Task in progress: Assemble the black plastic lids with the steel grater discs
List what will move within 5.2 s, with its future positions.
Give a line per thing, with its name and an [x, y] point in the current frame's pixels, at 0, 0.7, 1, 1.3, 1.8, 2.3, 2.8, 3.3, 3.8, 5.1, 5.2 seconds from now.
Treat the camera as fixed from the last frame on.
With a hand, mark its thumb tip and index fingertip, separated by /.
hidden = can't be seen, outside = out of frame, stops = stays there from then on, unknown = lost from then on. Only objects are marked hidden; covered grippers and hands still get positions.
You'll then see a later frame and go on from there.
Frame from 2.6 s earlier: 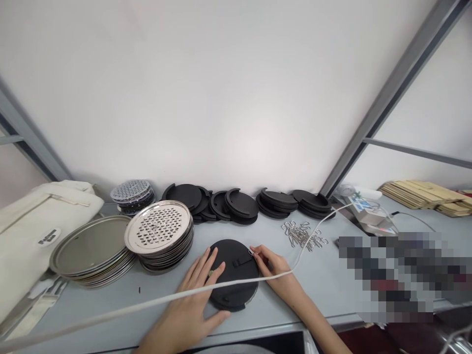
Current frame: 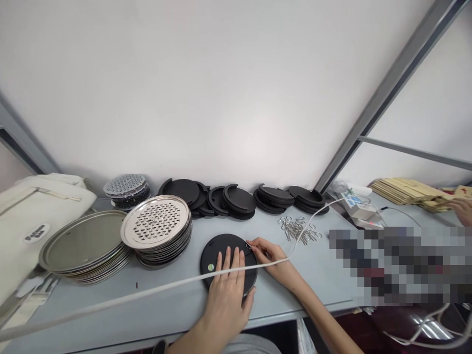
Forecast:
right hand: [253, 246]/[249, 251] [253, 249]/[250, 246] [253, 249]/[251, 247] [253, 252]/[254, 253] [254, 256]/[253, 256] [253, 247]/[251, 250] [253, 250]/[246, 246] [253, 245]/[247, 246] [253, 246]/[247, 246] [253, 253]/[250, 253] [254, 251]/[251, 250]

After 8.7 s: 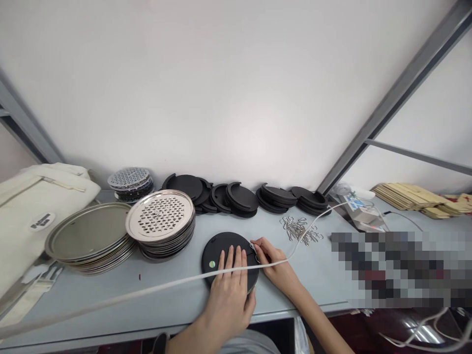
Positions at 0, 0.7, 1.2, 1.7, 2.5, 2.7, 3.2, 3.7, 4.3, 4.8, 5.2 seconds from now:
small metal wire hook: [252, 245] [252, 245] [252, 245] [252, 245] [254, 246] [254, 246] [255, 247] [265, 239] [257, 240] [254, 245] [253, 244]
right hand: [256, 247]/[252, 247] [257, 247]/[252, 248] [256, 247]/[253, 249] [256, 248]/[253, 250] [257, 249]/[253, 251] [257, 250]/[253, 251] [259, 251]/[254, 251] [268, 242]/[265, 233] [262, 243]/[259, 249] [255, 245]/[260, 257] [256, 246]/[258, 257]

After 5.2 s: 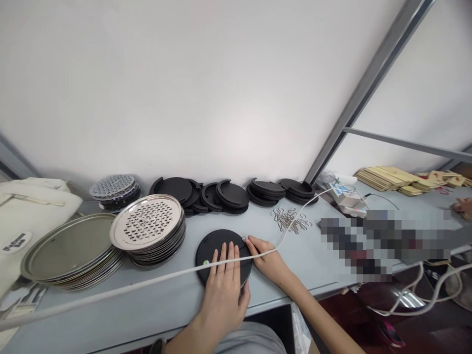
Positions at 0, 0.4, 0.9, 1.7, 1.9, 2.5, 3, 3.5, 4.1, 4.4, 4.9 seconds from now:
right hand: [247, 241]/[251, 252] [248, 242]/[249, 252] [248, 242]/[248, 252] [247, 244]/[249, 255] [248, 244]/[249, 255] [248, 245]/[247, 255] [248, 246]/[245, 251] [248, 245]/[247, 253] [248, 245]/[247, 254] [247, 249]/[253, 262] [248, 243]/[252, 254]

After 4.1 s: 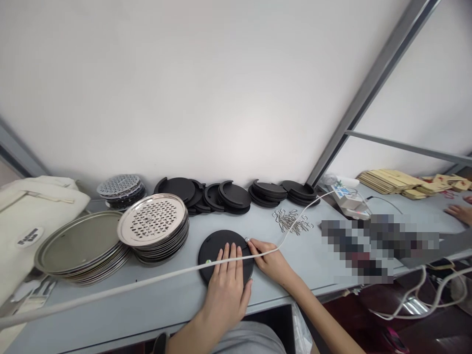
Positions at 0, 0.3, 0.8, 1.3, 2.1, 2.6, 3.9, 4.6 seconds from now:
right hand: [250, 245]/[249, 253] [249, 248]/[255, 261] [250, 242]/[254, 253] [251, 242]/[253, 251] [248, 240]/[249, 249] [249, 242]/[250, 250] [251, 245]/[250, 251] [251, 248]/[251, 257]

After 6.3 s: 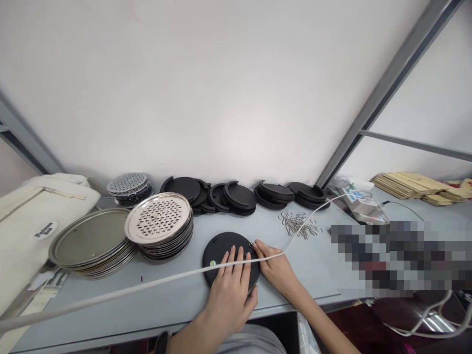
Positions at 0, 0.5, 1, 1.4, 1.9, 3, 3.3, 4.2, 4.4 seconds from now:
left hand: [257, 288]/[253, 256] [258, 287]/[253, 256] [258, 288]/[252, 256] [259, 288]/[252, 255] [258, 288]/[252, 255] [258, 289]/[252, 256] [258, 288]/[252, 256] [257, 285]/[252, 255] [255, 278]/[248, 250]

